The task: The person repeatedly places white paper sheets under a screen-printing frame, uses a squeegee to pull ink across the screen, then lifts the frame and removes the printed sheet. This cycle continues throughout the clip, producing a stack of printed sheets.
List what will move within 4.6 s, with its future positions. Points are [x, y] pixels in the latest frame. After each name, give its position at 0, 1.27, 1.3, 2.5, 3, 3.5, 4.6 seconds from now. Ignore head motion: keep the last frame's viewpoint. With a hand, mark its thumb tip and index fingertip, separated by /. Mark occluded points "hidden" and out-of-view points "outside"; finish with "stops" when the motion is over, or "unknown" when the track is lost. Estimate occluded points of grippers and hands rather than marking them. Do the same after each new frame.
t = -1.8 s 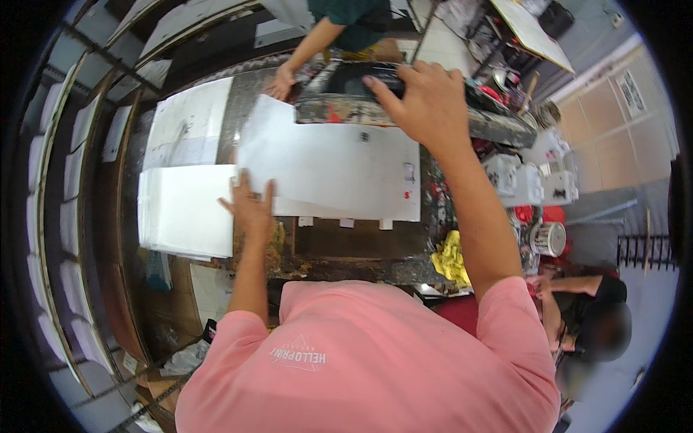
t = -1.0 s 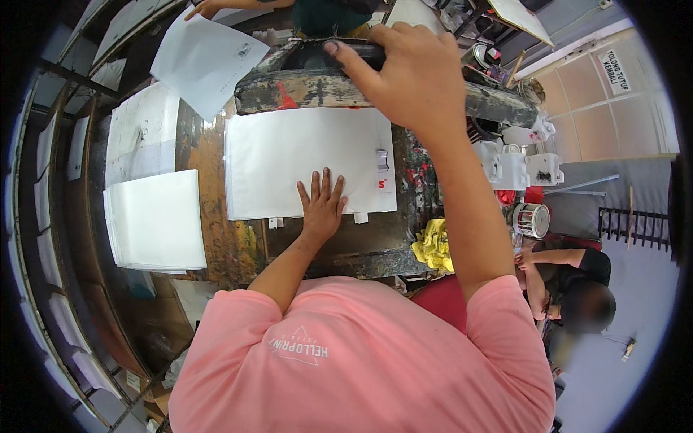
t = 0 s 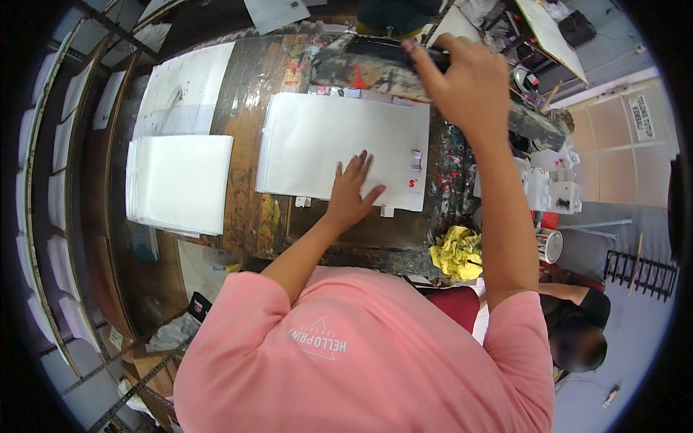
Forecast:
wooden screen-printing frame: [428, 84] [406, 123] [406, 121] [433, 85] [428, 75] [439, 77] [413, 119]
small ink-covered squeegee: [433, 58] [398, 173] [399, 177] [425, 69] [432, 65] [425, 49] [403, 148]
white paper sheet: [344, 149] [297, 141] [297, 141] [297, 141] [345, 148] [292, 130] [235, 16]
left hand: [378, 187]/[370, 157] [308, 186]/[338, 194] [307, 185]/[338, 192] [294, 159]/[284, 145] [283, 172]/[274, 167] [232, 131]/[214, 122] [273, 165]/[326, 175]
right hand: [405, 56]/[439, 55] [389, 185]/[395, 163] [389, 185]/[397, 164] [400, 62]/[435, 65] [406, 58]/[437, 58] [402, 43]/[434, 42] [398, 155]/[404, 133]

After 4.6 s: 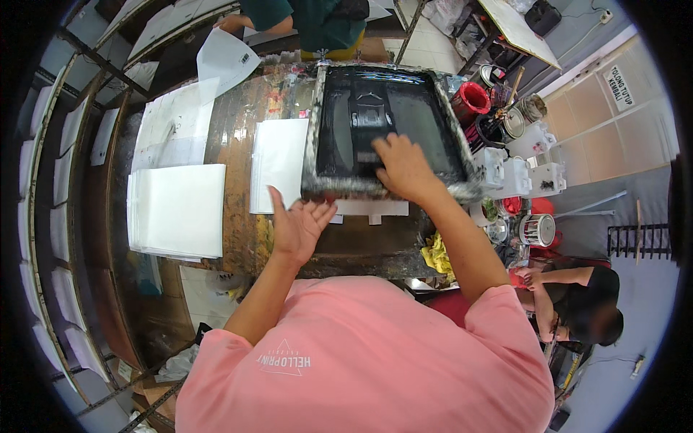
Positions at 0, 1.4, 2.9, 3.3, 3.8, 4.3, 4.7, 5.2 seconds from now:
wooden screen-printing frame: [384, 130] [383, 118] [398, 88] [403, 92] [401, 94] [387, 90] [385, 129] [381, 139]
small ink-covered squeegee: [379, 158] [388, 140] [391, 66] [385, 71] [386, 74] [395, 69] [382, 156] [381, 90]
white paper sheet: hidden hidden [337, 173] [334, 173] [333, 172] [332, 168] [283, 165] [283, 165]
left hand: [262, 186]/[313, 193] [287, 186]/[315, 168] [372, 213]/[364, 188] [362, 203]/[359, 184] [365, 207]/[364, 187] [370, 208]/[366, 185] [271, 184]/[308, 188] [306, 211]/[332, 218]
right hand: [375, 165]/[378, 144] [364, 145]/[388, 132] [363, 65]/[395, 60] [358, 70]/[390, 63] [360, 73]/[391, 67] [363, 68]/[394, 63] [374, 165]/[382, 144] [377, 100]/[371, 87]

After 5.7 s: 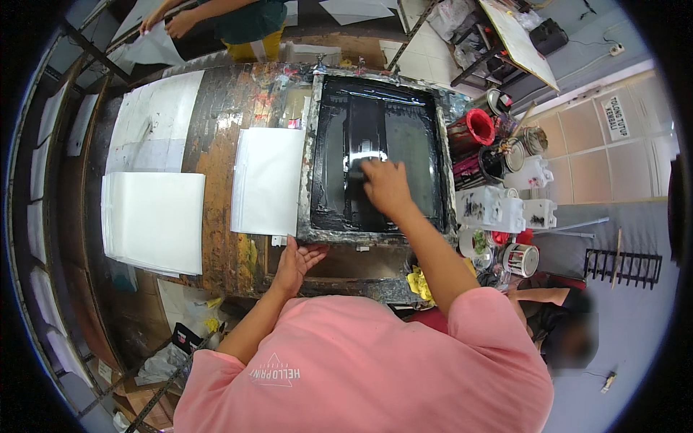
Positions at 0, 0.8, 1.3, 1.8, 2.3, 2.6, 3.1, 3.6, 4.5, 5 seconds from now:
wooden screen-printing frame: [377, 157] [374, 162] [379, 158] [408, 133] [406, 124] [413, 133] [414, 131] [402, 158] [375, 161] [383, 158]
small ink-covered squeegee: [371, 170] [367, 170] [371, 212] [405, 127] [413, 102] [396, 114] [406, 106] [381, 176] [366, 142] [370, 212]
white paper sheet: [269, 181] [269, 181] [269, 181] [317, 192] [315, 195] [299, 187] [120, 76] stops
white paper sheet: hidden hidden hidden hidden hidden hidden [321, 189] [268, 179] stops
left hand: [286, 234]/[315, 234] [288, 228]/[312, 237] [282, 228]/[304, 233] [301, 227]/[274, 199] [303, 223]/[269, 200] [243, 202]/[219, 188] [347, 234]/[345, 212] [264, 209]/[301, 195] [288, 225]/[313, 237] [272, 229]/[312, 227]
right hand: [368, 184]/[364, 167] [365, 177]/[360, 163] [362, 218]/[366, 199] [375, 124]/[410, 118] [383, 97]/[416, 91] [369, 110]/[406, 106] [377, 104]/[413, 97] [361, 183]/[382, 160] [365, 153]/[359, 139] [356, 223]/[372, 201]

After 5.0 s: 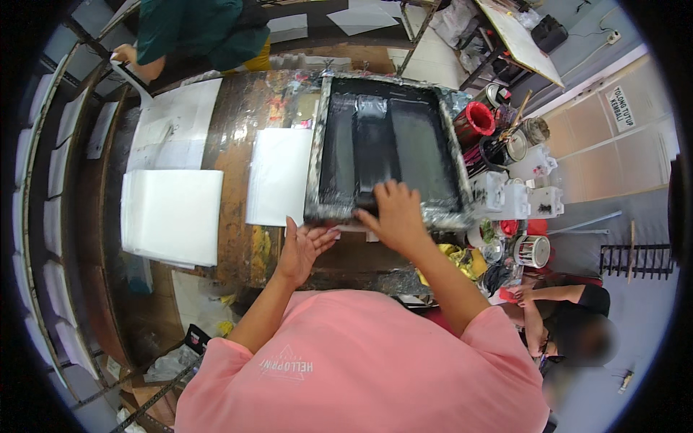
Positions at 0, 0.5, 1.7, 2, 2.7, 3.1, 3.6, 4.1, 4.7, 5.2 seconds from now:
wooden screen-printing frame: [387, 149] [391, 112] [406, 117] [405, 118] [382, 156] [380, 158] [382, 154] [394, 129] [393, 107] [408, 122]
small ink-covered squeegee: [377, 200] [403, 103] [396, 96] [392, 101] [382, 201] [373, 205] [381, 167] [397, 134] [407, 91] [396, 105]
white paper sheet: [279, 176] [324, 182] [129, 113] stops
white paper sheet: hidden hidden [338, 187] [332, 192] [283, 178] [283, 178] [283, 178] [283, 178] [326, 182] [280, 181]
left hand: [284, 216]/[322, 218] [309, 231]/[277, 208] [354, 227]/[355, 208] [357, 229]/[358, 209] [284, 216]/[319, 225] [290, 219]/[315, 234] [292, 218]/[322, 229] [298, 204]/[305, 180] [310, 226]/[276, 205] [229, 202]/[208, 192]
right hand: [364, 211]/[378, 190] [375, 99]/[405, 94] [367, 96]/[403, 91] [364, 101]/[401, 93] [383, 210]/[377, 193] [373, 209]/[366, 196] [379, 178]/[374, 165] [372, 136]/[401, 127] [381, 87]/[410, 84] [371, 103]/[403, 99]

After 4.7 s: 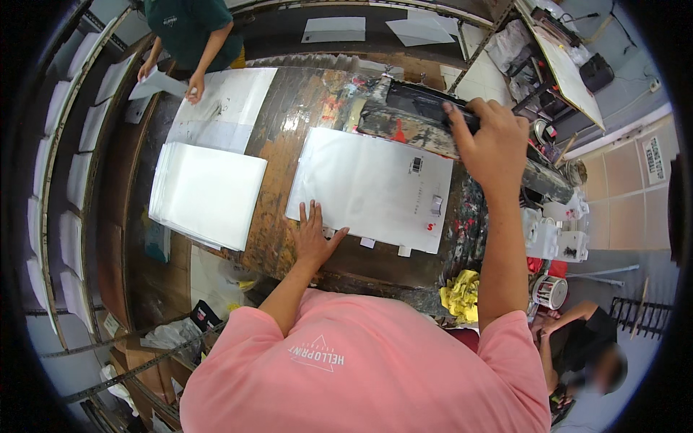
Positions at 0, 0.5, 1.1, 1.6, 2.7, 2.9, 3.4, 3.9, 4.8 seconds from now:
wooden screen-printing frame: [455, 130] [466, 147] [470, 143] [471, 148] [452, 160] [431, 169] [430, 170] stops
small ink-covered squeegee: [470, 117] [458, 128] [466, 114] [461, 123] [440, 169] [425, 198] [444, 132] [417, 224] [425, 153]
white paper sheet: [371, 188] [322, 174] [136, 149] stops
white paper sheet: hidden [430, 215] [385, 192] [383, 192] [330, 173] stops
left hand: [346, 228]/[316, 201] [270, 189]/[251, 176] [405, 237]/[405, 214] [408, 221]/[409, 206] [318, 185]/[360, 174] [329, 210]/[361, 225] [337, 222]/[360, 234] [334, 215]/[361, 227] [338, 218]/[354, 236]
right hand: [447, 108]/[473, 110] [436, 123]/[464, 124] [441, 107]/[470, 105] [439, 115]/[467, 115] [420, 170]/[447, 156] [430, 203]/[424, 187] [440, 139]/[443, 128] [414, 228]/[412, 211] [423, 161]/[420, 149]

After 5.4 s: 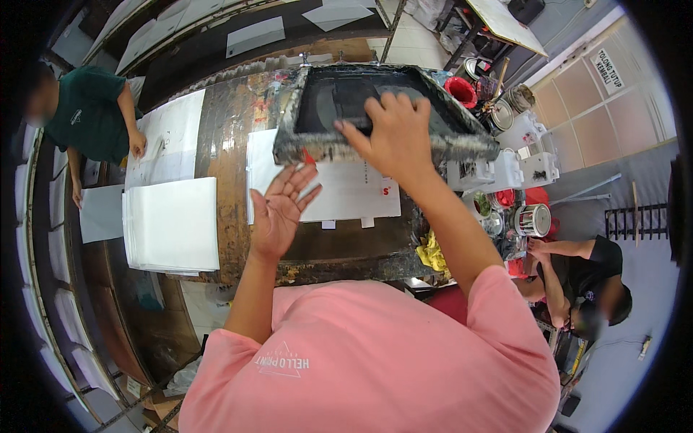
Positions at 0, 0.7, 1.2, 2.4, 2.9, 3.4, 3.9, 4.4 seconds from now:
wooden screen-printing frame: [377, 114] [364, 89] [381, 102] [378, 98] [374, 138] [367, 146] [369, 143] [367, 120]
small ink-covered squeegee: [365, 126] [370, 73] [366, 83] [365, 78] [371, 163] [367, 191] [365, 154] [368, 122]
white paper sheet: [325, 186] [319, 174] [316, 182] [136, 172] stops
white paper sheet: hidden hidden hidden [326, 178] [275, 174] stops
left hand: [263, 185]/[295, 166] [308, 228]/[269, 211] [302, 193]/[273, 179] [354, 219]/[353, 198] [262, 204]/[303, 202] [290, 215]/[317, 228] [294, 214]/[320, 223] [294, 198]/[304, 173]
right hand: [342, 130]/[371, 117] [342, 72]/[374, 63] [342, 86]/[374, 79] [338, 80]/[373, 70] [363, 172]/[367, 151] [368, 196]/[360, 183] [367, 165]/[359, 151] [347, 127]/[375, 115]

